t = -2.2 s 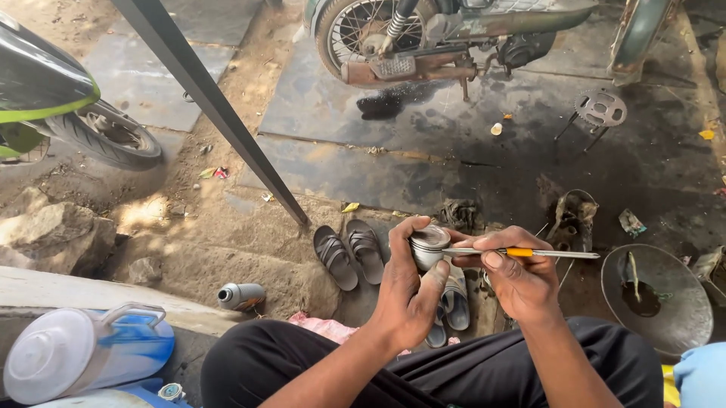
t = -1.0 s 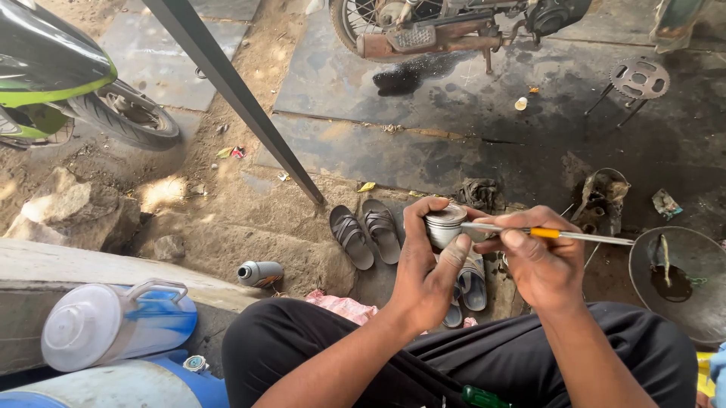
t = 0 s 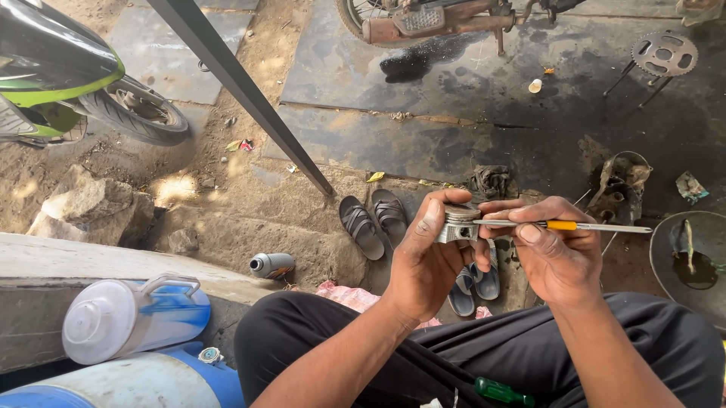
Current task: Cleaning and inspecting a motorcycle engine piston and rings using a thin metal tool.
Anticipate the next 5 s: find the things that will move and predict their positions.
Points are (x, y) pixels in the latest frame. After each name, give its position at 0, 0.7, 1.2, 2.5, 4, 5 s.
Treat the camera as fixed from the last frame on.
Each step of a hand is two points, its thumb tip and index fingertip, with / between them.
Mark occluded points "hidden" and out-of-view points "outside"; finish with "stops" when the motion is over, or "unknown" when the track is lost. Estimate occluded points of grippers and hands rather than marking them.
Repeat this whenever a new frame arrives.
silver engine piston: (458, 222) (454, 223) (453, 222) (450, 218) (444, 216) (439, 215)
left hand: (429, 204)/(468, 197) (430, 207)/(466, 197) (430, 207)/(466, 195) (435, 207)/(463, 190) (422, 205)/(459, 187) (436, 191)/(439, 181)
right hand: (532, 232)/(521, 221) (522, 234)/(513, 225) (526, 233)/(518, 224) (516, 234)/(511, 226) (518, 230)/(510, 224) (516, 215)/(523, 210)

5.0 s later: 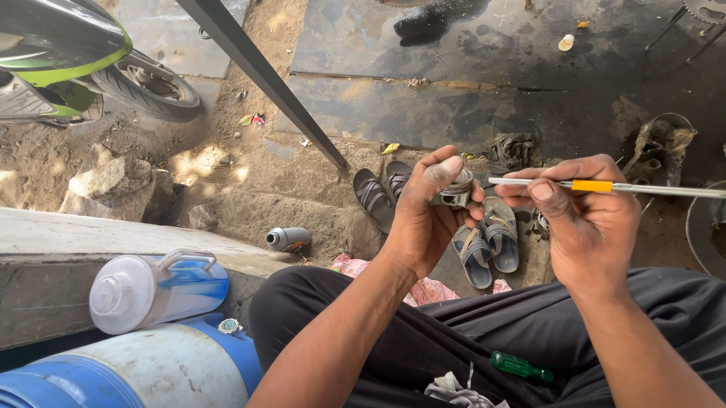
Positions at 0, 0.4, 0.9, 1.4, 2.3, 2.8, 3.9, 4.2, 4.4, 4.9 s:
silver engine piston: (456, 187) (456, 193) (464, 188) (470, 187) (473, 189) (472, 187) (481, 191) (467, 191) (463, 193) (457, 198)
thin screwdriver shaft with yellow sleeve: (601, 187) (589, 195) (579, 197) (588, 190) (593, 188) (584, 194) (608, 182) (611, 183) (604, 193) (591, 197)
left hand: (452, 161)/(456, 150) (445, 159)/(473, 167) (441, 151)/(480, 166) (446, 156)/(483, 163) (451, 160)/(483, 165) (453, 166)/(472, 160) (452, 166)/(486, 162) (435, 155)/(489, 166) (428, 152)/(490, 170) (429, 153)/(501, 172)
right hand: (541, 184)/(550, 179) (532, 197)/(540, 187) (522, 193)/(533, 188) (537, 189)/(543, 186) (541, 189)/(544, 186) (529, 195)/(541, 190) (553, 177)/(563, 168) (559, 182)/(563, 177) (549, 194)/(554, 189) (543, 203)/(541, 197)

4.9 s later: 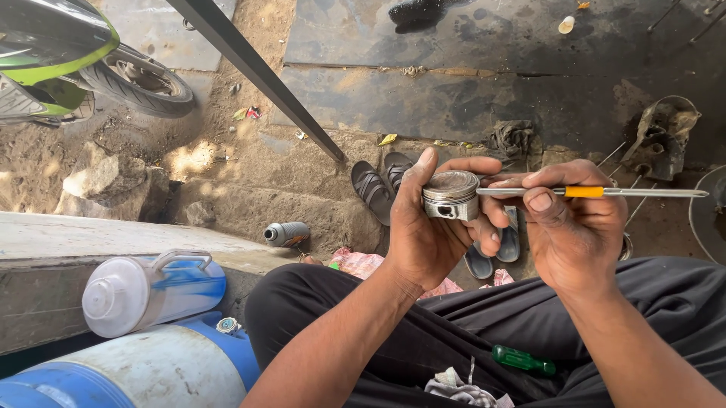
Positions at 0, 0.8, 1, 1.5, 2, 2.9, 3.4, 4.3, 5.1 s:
silver engine piston: (451, 195) (453, 200) (455, 201) (457, 199) (460, 196) (462, 196) (466, 194) (470, 191) (472, 192)
left hand: (421, 150)/(496, 168) (431, 164)/(490, 184) (441, 170)/(483, 180) (443, 169)/(483, 176) (446, 169)/(480, 169) (450, 169)/(479, 164) (449, 166)/(482, 162) stops
right hand: (540, 199)/(538, 192) (537, 203)/(533, 197) (530, 209)/(526, 200) (528, 209)/(526, 201) (527, 208)/(523, 199) (527, 208)/(526, 198) (536, 199)/(531, 192) (541, 197)/(542, 191) (547, 192)/(543, 186)

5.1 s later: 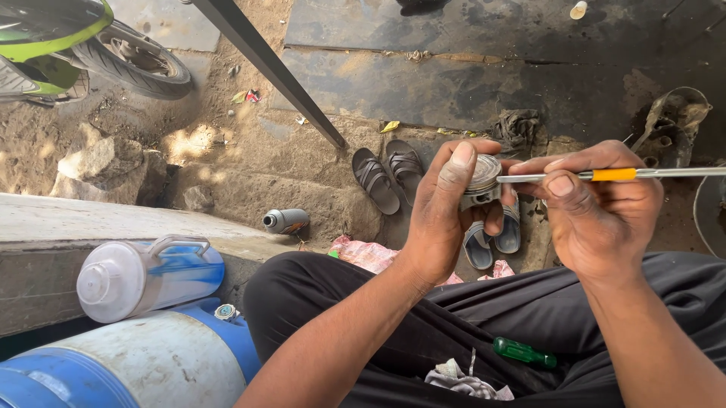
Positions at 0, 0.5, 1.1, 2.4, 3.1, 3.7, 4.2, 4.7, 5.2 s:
silver engine piston: (482, 180) (485, 178) (485, 180) (478, 169) (479, 163) (467, 169) (464, 187) (455, 182) (452, 180)
thin screwdriver shaft with yellow sleeve: (617, 175) (608, 182) (626, 173) (633, 198) (567, 241) (615, 199) (635, 171) (597, 174) (583, 183)
left hand: (456, 149)/(495, 148) (452, 151)/(491, 144) (452, 151)/(500, 147) (436, 156)/(471, 130) (459, 164)/(446, 117) (425, 151)/(465, 125) (454, 153)/(483, 161) (447, 137)/(482, 157) (435, 124)/(469, 158)
right hand: (561, 181)/(557, 175) (545, 192)/(549, 183) (571, 178)/(566, 174) (564, 180)/(574, 172) (505, 206)/(528, 196) (558, 165)/(574, 169) (587, 166)/(579, 165) (549, 175)/(541, 172) (527, 184)/(522, 178)

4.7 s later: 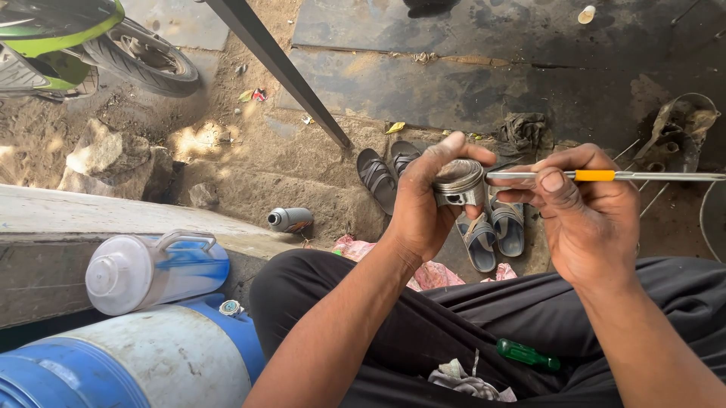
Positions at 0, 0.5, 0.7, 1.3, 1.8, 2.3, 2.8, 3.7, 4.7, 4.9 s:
thin screwdriver shaft with yellow sleeve: (600, 176) (587, 185) (566, 190) (585, 191) (577, 183) (573, 185) (571, 191) (576, 189) (561, 190) (576, 182)
left hand: (452, 138)/(486, 159) (440, 126)/(473, 159) (436, 124)/(472, 155) (446, 142)/(465, 152) (444, 147)/(468, 159) (442, 151)/(467, 159) (441, 154)/(465, 159) (440, 159)/(466, 161) (447, 156)/(463, 147) (453, 155)/(466, 147)
right hand: (553, 177)/(544, 174) (530, 185)/(526, 180) (515, 185)/(514, 181) (527, 185)/(529, 181) (525, 186)/(522, 184) (517, 187)/(518, 187) (510, 193)/(514, 191) (516, 194)/(522, 188) (502, 195)/(507, 184) (521, 187)/(526, 182)

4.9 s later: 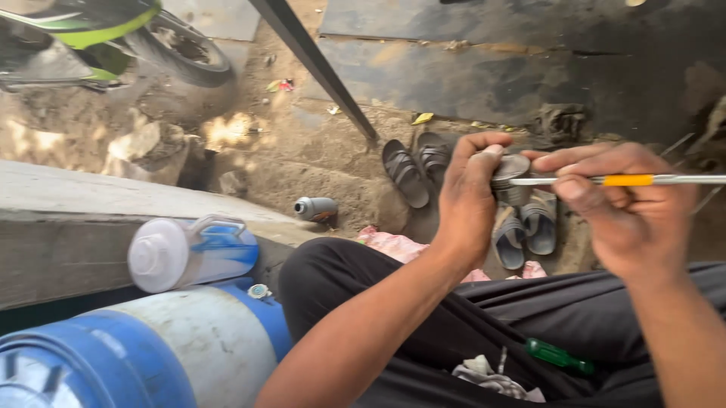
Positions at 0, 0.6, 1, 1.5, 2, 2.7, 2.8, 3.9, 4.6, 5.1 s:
silver engine piston: (512, 180) (515, 176) (506, 183) (493, 191) (487, 195) (484, 192) (483, 193) (488, 196) stops
thin screwdriver shaft with yellow sleeve: (631, 180) (628, 188) (679, 161) (669, 195) (658, 203) (646, 205) (646, 207) (645, 210) (640, 206) (651, 201)
left hand: (492, 150)/(506, 141) (496, 147)/(512, 141) (489, 144)/(509, 136) (469, 128)/(520, 145) (441, 120)/(524, 143) (416, 123)/(501, 172) (416, 123)/(502, 171) (432, 130)/(501, 170) (440, 134)/(500, 170) (440, 131)/(501, 173)
right hand: (568, 184)/(573, 179) (558, 189)/(564, 184) (608, 155)/(612, 154) (595, 191)/(604, 182) (581, 202)/(589, 190) (574, 201)/(581, 197) (574, 203)/(580, 198) (569, 209)/(576, 197) (564, 211)/(571, 201) (567, 203)/(573, 192)

